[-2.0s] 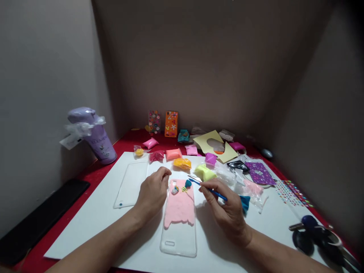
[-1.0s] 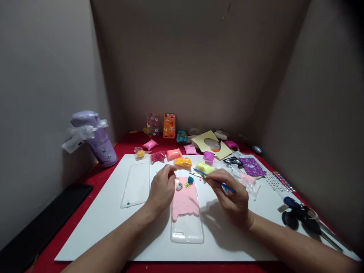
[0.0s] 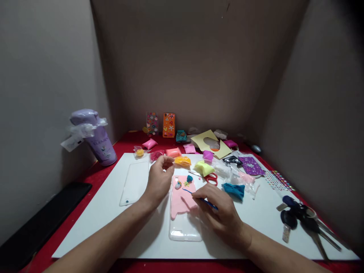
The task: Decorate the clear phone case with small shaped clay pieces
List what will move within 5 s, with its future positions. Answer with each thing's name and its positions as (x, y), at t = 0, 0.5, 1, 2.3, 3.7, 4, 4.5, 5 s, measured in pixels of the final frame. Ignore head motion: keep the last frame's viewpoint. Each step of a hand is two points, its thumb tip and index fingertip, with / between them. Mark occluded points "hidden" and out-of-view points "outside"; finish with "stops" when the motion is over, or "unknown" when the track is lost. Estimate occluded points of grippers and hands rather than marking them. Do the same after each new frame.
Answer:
blue sculpting tool: (201, 199) (199, 197) (198, 190) (194, 199) (194, 200) (192, 199) (191, 200) (188, 197)
left hand: (173, 165)/(174, 161) (166, 179)/(171, 171) (170, 196)/(176, 174) stops
right hand: (201, 201)/(194, 199) (199, 199)/(192, 199) (198, 193)/(192, 194) (193, 201)/(187, 200) (193, 202)/(187, 202) (192, 202)/(187, 203) stops

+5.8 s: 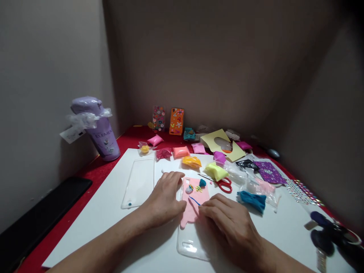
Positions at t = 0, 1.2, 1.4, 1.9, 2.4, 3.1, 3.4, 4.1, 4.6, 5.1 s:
blue sculpting tool: (200, 206) (221, 197) (221, 197) (229, 192) (230, 194) (225, 195) (225, 195) (223, 194) (229, 187) (246, 177)
left hand: (180, 201)/(186, 178) (181, 197)/(185, 178) (181, 198)/(185, 178) (184, 195)/(185, 178) (180, 189)/(184, 179) (178, 191)/(183, 178) (178, 190)/(182, 177) (183, 192)/(182, 177) (184, 192)/(181, 177) (187, 187)/(182, 177)
right hand: (207, 217)/(200, 219) (218, 196)/(216, 198) (218, 195)/(215, 198) (226, 193)/(218, 186) (224, 193)/(215, 193) (217, 199)/(211, 201) (217, 199)/(211, 200) (215, 199)/(209, 198) (218, 198)/(213, 188) (230, 186)/(222, 184)

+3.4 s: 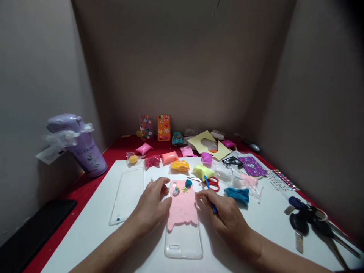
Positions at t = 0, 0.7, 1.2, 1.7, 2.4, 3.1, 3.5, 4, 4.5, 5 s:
blue sculpting tool: (210, 195) (209, 195) (213, 187) (227, 175) (209, 185) (205, 188) (198, 183) (197, 181) (203, 184) (204, 187)
left hand: (167, 197)/(171, 184) (172, 198)/(171, 183) (173, 198)/(170, 184) (175, 192)/(171, 183) (175, 192)/(171, 184) (175, 192)/(171, 184) (174, 193)/(171, 185) (174, 193)/(171, 186) (174, 191)/(171, 186) (168, 183)/(168, 179)
right hand: (203, 201)/(198, 203) (202, 201)/(197, 201) (204, 200)/(199, 190) (213, 186)/(207, 185) (207, 190)/(203, 193) (210, 190)/(208, 191) (207, 188)/(202, 188) (207, 188)/(202, 190) (207, 186)/(206, 189) (210, 190)/(204, 189)

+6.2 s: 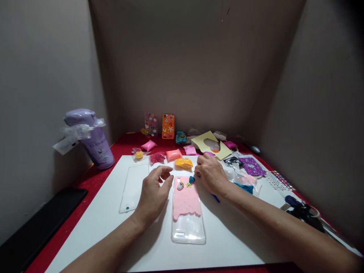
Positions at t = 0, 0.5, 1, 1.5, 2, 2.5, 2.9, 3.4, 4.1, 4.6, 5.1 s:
thin metal needle tool: (199, 172) (199, 170) (204, 178) (210, 176) (211, 177) (214, 177) (214, 178) (214, 178) (212, 178) hidden hidden
small white clay piece: hidden hidden hidden hidden (162, 175) (162, 175) (160, 173) (166, 166) (174, 163) stops
left hand: (171, 176)/(173, 172) (170, 174)/(172, 171) (171, 172)/(171, 169) (170, 171)/(168, 167) (148, 145)/(141, 138) (160, 160)/(159, 162) (159, 171)/(158, 174) (164, 162)/(161, 172) (172, 163)/(166, 174) (171, 165)/(171, 166) (170, 164)/(170, 168)
right hand: (199, 170)/(199, 178) (206, 169)/(203, 173) (209, 181)/(210, 185) (217, 183)/(217, 192) (219, 180)/(225, 194) (222, 178)/(222, 189) (220, 180)/(220, 194) (220, 180)/(219, 191) (218, 184)/(214, 186) (228, 177)/(222, 176) (226, 186)/(225, 193)

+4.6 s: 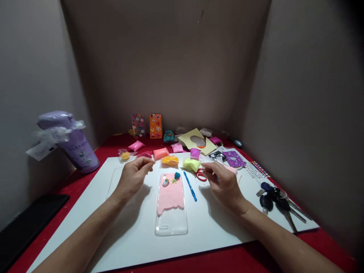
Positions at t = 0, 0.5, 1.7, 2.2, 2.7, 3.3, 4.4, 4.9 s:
right hand: (207, 170)/(202, 169) (207, 179)/(207, 186) (208, 180)/(207, 186) (208, 181)/(208, 185) (209, 178)/(207, 182) (208, 171)/(208, 176) (203, 177)/(199, 181) (201, 178)/(199, 183)

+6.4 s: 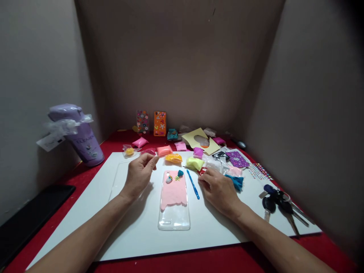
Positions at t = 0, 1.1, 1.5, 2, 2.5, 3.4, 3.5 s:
right hand: (203, 179)/(201, 184) (205, 178)/(203, 183) (208, 179)/(206, 183) (207, 178)/(206, 182) (210, 178)/(208, 182) (209, 180)/(205, 186) (208, 180)/(205, 185)

